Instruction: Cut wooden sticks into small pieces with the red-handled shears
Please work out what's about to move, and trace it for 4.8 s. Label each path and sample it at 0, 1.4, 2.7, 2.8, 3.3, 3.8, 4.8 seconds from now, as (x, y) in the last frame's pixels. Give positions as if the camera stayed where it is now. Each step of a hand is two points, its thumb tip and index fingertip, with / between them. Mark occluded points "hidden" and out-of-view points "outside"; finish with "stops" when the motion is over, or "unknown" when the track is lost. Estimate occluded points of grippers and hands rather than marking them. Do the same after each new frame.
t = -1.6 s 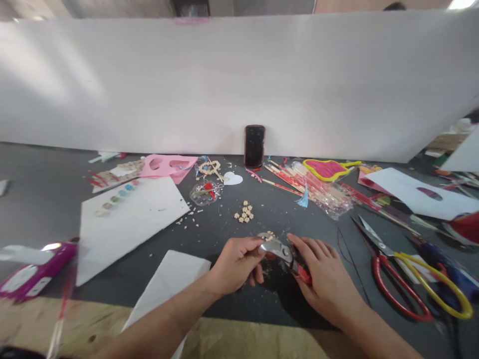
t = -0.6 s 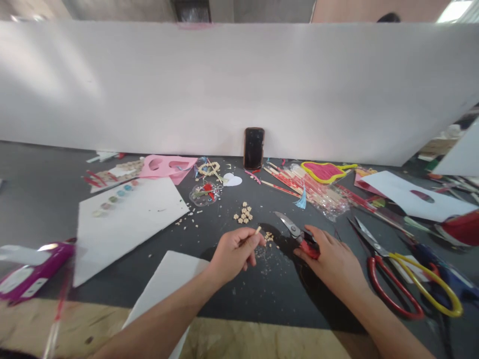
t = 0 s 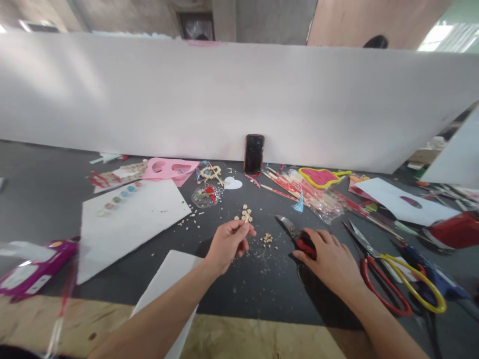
thin wooden stick: (242, 229) (244, 227) (226, 223) (226, 223) (230, 226) (230, 229) (233, 230)
left hand: (251, 224)/(253, 230) (251, 218)/(254, 234) (231, 208)/(237, 212) (230, 208)/(236, 212) (235, 213)/(239, 215) (236, 214)/(239, 216) (240, 218)/(243, 219)
right hand: (300, 250)/(305, 232) (273, 163)/(275, 159) (258, 221)/(254, 225) (262, 221)/(257, 225) (313, 247)/(307, 247) (312, 273)/(313, 280) (325, 232)/(318, 229)

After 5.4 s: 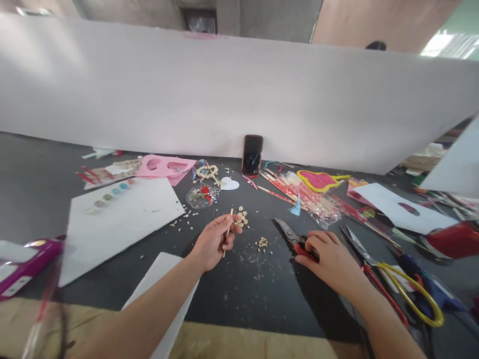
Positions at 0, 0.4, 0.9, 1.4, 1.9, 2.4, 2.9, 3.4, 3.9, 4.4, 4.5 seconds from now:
red-handled shears: (296, 243) (306, 233) (298, 241) (285, 249) (283, 253) (281, 254) (281, 257) stops
thin wooden stick: (228, 230) (228, 230) (244, 234) (242, 233) (244, 234) stops
left hand: (234, 217)/(239, 219) (234, 217)/(240, 219) (248, 232)/(251, 232) (247, 231)/(251, 230) (250, 233)/(253, 233) (251, 235)/(254, 234) (253, 238)/(258, 239) (253, 238)/(257, 243) (254, 239)/(258, 246) (253, 236)/(256, 242) (252, 235)/(255, 240)
right hand: (300, 255)/(310, 255) (308, 239)/(309, 241) (296, 252)/(291, 245) (291, 258)/(282, 255) (290, 259)/(283, 259) (290, 262)/(282, 261) (282, 261)/(281, 240) (286, 265)/(278, 242) (283, 267)/(277, 249) (280, 264)/(275, 243) (282, 264)/(280, 242)

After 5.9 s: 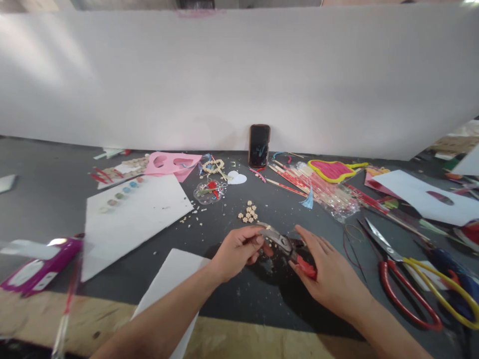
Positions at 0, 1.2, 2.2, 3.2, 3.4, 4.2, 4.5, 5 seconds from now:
left hand: (267, 235)/(275, 238) (268, 238)/(271, 246) (270, 238)/(265, 241) (269, 238)/(266, 237) (269, 239)/(266, 241) (268, 239)/(266, 244) (268, 239)/(267, 238) (269, 239)/(270, 243)

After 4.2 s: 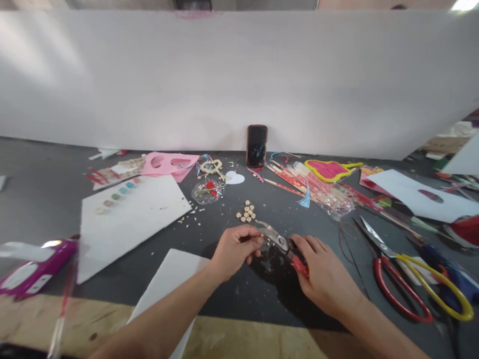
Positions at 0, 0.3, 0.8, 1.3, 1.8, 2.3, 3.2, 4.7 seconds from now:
right hand: (301, 263)/(288, 239) (300, 259)/(288, 233) (302, 258)/(288, 229) (301, 262)/(287, 236) (301, 258)/(287, 230) (301, 262)/(286, 234) (300, 259)/(286, 229) (299, 260)/(286, 236)

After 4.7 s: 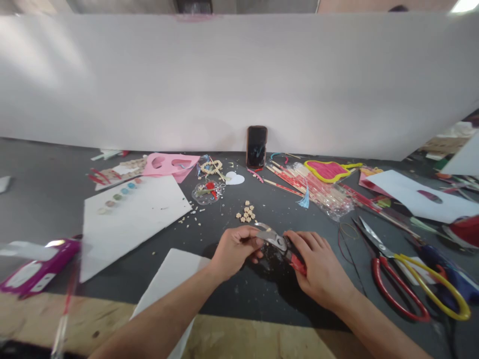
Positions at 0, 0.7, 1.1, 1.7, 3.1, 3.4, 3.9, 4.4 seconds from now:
red-handled shears: (287, 251) (313, 225) (308, 227) hidden (317, 246) stops
thin wooden stick: (257, 236) (259, 233) (247, 226) (245, 219) (247, 239) (248, 247) (251, 247) (251, 250)
left hand: (266, 239)/(268, 242) (264, 232)/(265, 237) (253, 221)/(256, 226) (249, 214)/(252, 223) (258, 234)/(260, 237) (260, 239)/(261, 239) stops
right hand: (298, 260)/(285, 237) (313, 229)/(316, 216) (307, 231)/(306, 221) (258, 171)/(261, 168) (352, 311)/(337, 296) (356, 313)/(341, 296) (346, 321)/(331, 304) (342, 320)/(327, 303)

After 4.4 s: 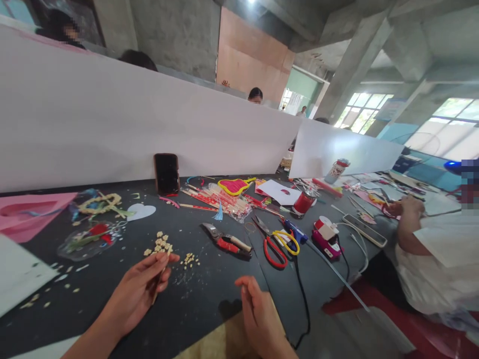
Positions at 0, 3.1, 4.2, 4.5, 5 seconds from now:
red-handled shears: (226, 242) (316, 199) (300, 209) (251, 209) (221, 217)
thin wooden stick: (161, 274) (141, 258) (149, 263) (154, 262) (159, 253)
left hand: (172, 256)/(175, 256) (142, 245)/(146, 246) (154, 248)/(156, 251) (161, 250)/(164, 253) (163, 247)/(168, 250)
right hand: (243, 288)/(236, 283) (317, 212)/(317, 209) (297, 217)/(297, 217) (259, 224)/(258, 219) (229, 232)/(223, 232)

